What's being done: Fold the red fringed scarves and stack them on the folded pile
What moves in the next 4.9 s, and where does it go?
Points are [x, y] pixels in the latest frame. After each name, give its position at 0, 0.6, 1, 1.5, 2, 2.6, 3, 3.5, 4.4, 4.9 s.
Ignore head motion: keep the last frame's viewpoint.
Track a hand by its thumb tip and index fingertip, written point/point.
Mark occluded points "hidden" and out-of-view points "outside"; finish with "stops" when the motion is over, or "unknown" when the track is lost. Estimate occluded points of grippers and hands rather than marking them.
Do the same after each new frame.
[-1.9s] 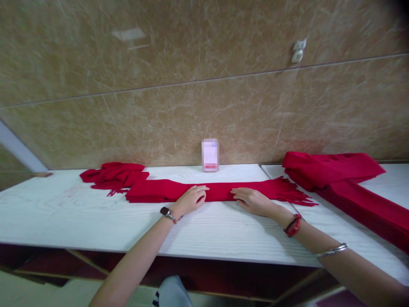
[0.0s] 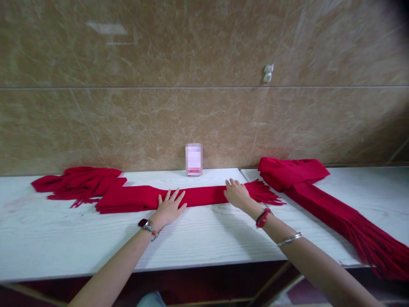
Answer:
left hand: [185, 204]/[184, 192] [188, 206]/[194, 201] [192, 203]/[194, 202] [186, 202]/[194, 200] [188, 206]/[195, 205] [192, 208]/[199, 200] [192, 206]/[199, 200] [225, 199]/[228, 191] [223, 198]/[222, 188] [223, 199]/[223, 189]
right hand: [222, 191]/[223, 185] [218, 202]/[210, 198] [209, 203]/[207, 204] [212, 198]/[208, 199] [213, 206]/[206, 203] [208, 200]/[205, 190] [252, 197]/[246, 192] [241, 196]/[235, 191] [234, 194]/[231, 184] [243, 191]/[240, 182]

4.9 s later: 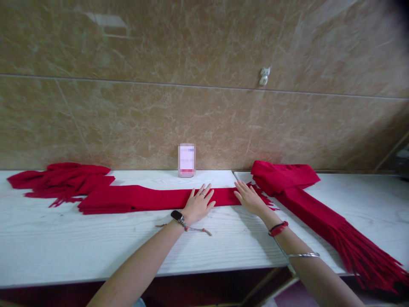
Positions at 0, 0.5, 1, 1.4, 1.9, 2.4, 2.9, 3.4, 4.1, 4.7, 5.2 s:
red fringed scarf: [155, 199] [154, 198] [157, 198] [153, 201] [152, 202] [148, 210] [148, 210] [147, 210] [145, 211] [141, 216] [139, 217]
left hand: [214, 202]/[214, 192] [210, 201]/[208, 190] [208, 201]/[205, 191] [183, 195]/[179, 182] [96, 212]/[92, 197] [86, 215]/[91, 206] [85, 220]/[92, 209] [72, 217]/[77, 210] [17, 207]/[26, 199] [8, 223]/outside outside
right hand: [235, 194]/[233, 185] [241, 193]/[241, 186] [222, 206]/[217, 195] [210, 201]/[206, 191] [171, 212]/[169, 200] [170, 222]/[167, 207] [171, 222]/[168, 207] [172, 222]/[168, 208] [175, 222]/[171, 208] [176, 218]/[171, 203] [126, 235]/[121, 221]

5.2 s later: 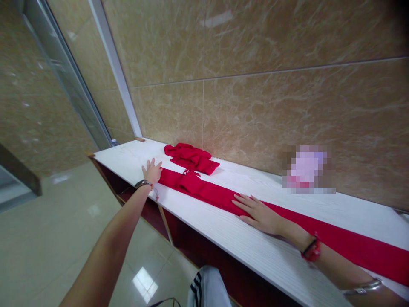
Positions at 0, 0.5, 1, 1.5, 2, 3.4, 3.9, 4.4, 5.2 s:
left hand: [165, 170]/[163, 163] [166, 173]/[164, 168] [178, 189]/[179, 173] [168, 182]/[173, 174] [145, 170]/[151, 163] [157, 172]/[159, 165] unknown

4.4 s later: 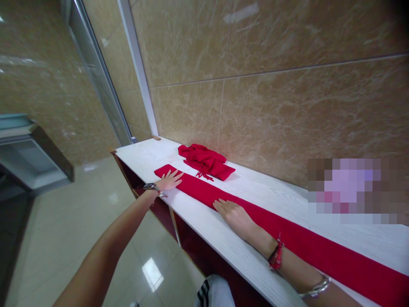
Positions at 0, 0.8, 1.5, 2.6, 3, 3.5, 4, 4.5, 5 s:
red fringed scarf: [259, 217] [259, 221] [258, 218] [258, 220] [261, 221] [272, 223] [277, 226] [284, 224] [288, 229]
left hand: [181, 182]/[184, 176] [184, 187]/[195, 183] [183, 189]/[189, 184] [180, 182]/[184, 176] [194, 183]/[197, 177] [220, 192]/[223, 184] [251, 209]/[255, 200] [287, 229]/[295, 221] [365, 268]/[369, 255]
right hand: [223, 212]/[214, 206] [212, 202]/[207, 198] [206, 201]/[200, 194] [193, 200]/[195, 190] [209, 199]/[210, 188] [262, 219]/[259, 204] [348, 266]/[330, 243] outside outside

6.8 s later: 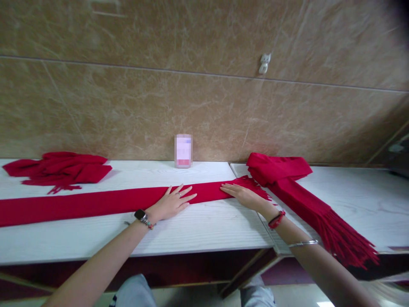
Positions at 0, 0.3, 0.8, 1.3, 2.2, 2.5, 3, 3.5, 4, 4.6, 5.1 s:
left hand: [189, 204]/[197, 196] [187, 202]/[197, 194] [193, 200]/[199, 195] [206, 198]/[210, 188] unknown
right hand: [234, 193]/[219, 188] [236, 188]/[222, 183] [240, 194]/[225, 187] [239, 190]/[232, 185] [255, 192]/[241, 186] [251, 190]/[238, 186] [225, 200]/[218, 189] [243, 195]/[234, 192] [227, 197]/[221, 185] [207, 200]/[200, 192] [153, 208]/[149, 196]

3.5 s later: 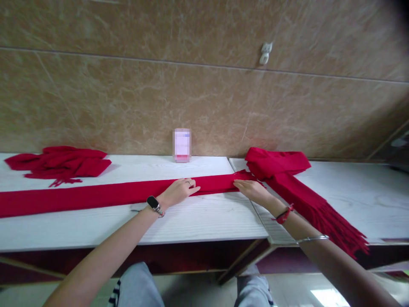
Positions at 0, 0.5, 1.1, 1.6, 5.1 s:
left hand: [193, 189]/[199, 190] [195, 198]/[206, 190] [161, 202]/[169, 192] [120, 200]/[128, 190] [182, 183]/[185, 160]
right hand: [240, 189]/[231, 187] [224, 191]/[219, 180] [204, 193]/[198, 186] [151, 200]/[148, 190] [249, 111]/[248, 109]

